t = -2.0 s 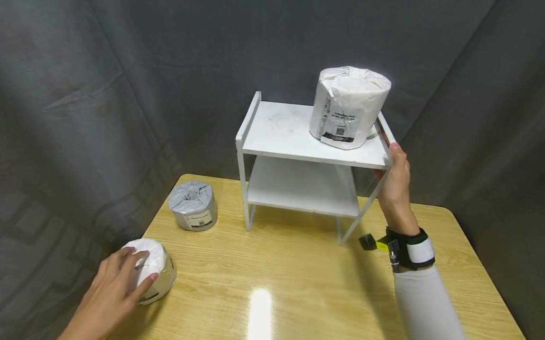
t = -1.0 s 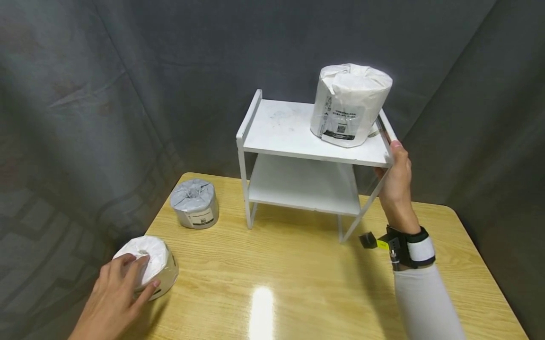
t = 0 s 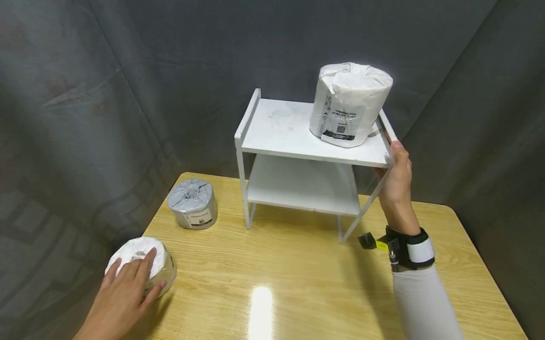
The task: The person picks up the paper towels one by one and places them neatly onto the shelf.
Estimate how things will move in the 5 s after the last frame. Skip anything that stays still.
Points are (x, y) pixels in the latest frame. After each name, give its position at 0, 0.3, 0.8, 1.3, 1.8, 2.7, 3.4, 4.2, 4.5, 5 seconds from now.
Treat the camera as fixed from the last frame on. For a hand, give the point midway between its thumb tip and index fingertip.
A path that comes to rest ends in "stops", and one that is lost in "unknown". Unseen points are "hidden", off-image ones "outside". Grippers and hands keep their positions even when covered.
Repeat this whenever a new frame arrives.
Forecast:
white wrapped paper roll: (143, 269) (142, 268) (143, 268) (142, 267) (143, 267) (132, 256) (119, 235) (118, 189) (119, 176) (129, 152)
left hand: (162, 268) (163, 266) (160, 264) (160, 265) (159, 264) (147, 251) (134, 231) (127, 183) (126, 168) (140, 141)

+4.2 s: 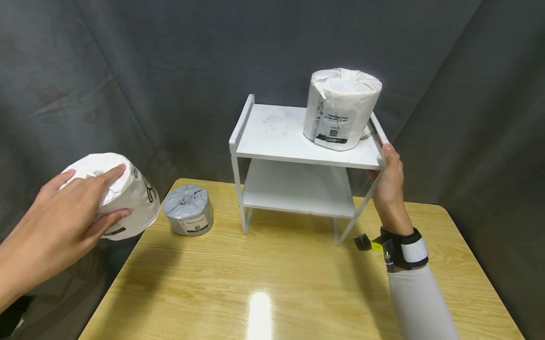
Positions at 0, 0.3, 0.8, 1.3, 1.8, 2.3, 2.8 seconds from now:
white wrapped paper roll: (112, 196) (113, 183) (123, 160) (132, 138) (143, 115) (158, 104) (180, 92)
left hand: (122, 190) (120, 175) (134, 148) (138, 130) (144, 106) (165, 95) (189, 80)

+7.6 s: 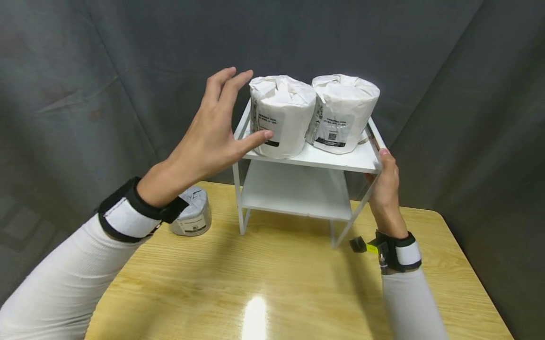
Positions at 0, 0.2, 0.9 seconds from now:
left hand: (263, 103) (267, 108) (280, 108)

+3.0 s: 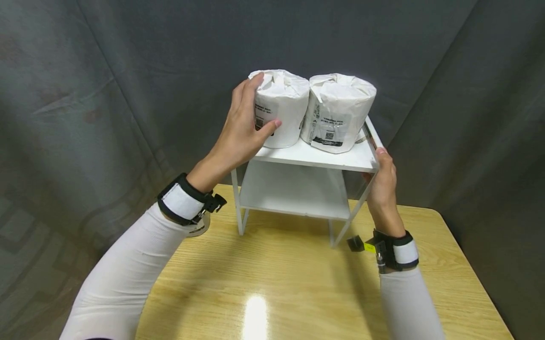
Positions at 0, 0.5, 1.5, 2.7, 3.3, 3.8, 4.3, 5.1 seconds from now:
left hand: (273, 96) (266, 95) (228, 99) (189, 134) (186, 148) (187, 167) (187, 189) (192, 204)

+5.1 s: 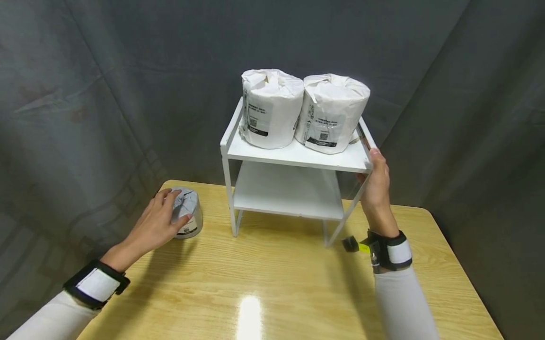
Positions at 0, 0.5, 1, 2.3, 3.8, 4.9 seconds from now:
gray wrapped paper roll: (180, 213) (177, 213) (178, 213) (178, 213) (177, 215) (179, 235)
left hand: (185, 205) (188, 208) (190, 212) (195, 214) (192, 214) (196, 238)

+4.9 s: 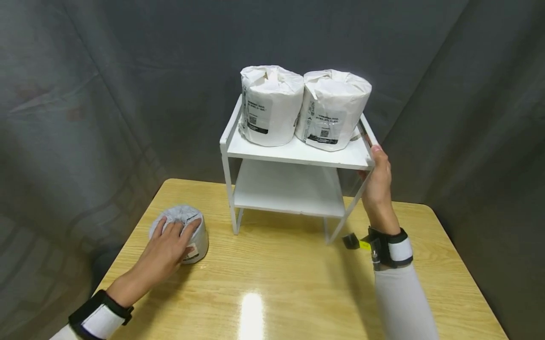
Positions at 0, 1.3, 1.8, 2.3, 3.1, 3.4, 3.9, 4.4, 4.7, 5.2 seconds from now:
gray wrapped paper roll: (180, 234) (207, 251) (227, 245) (240, 238) (259, 217) (265, 210) (271, 203) (275, 197) (275, 193) (276, 188)
left hand: (197, 237) (226, 262) (246, 260) (258, 253) (277, 226) (284, 216) (292, 206) (297, 196) (298, 193) (301, 187)

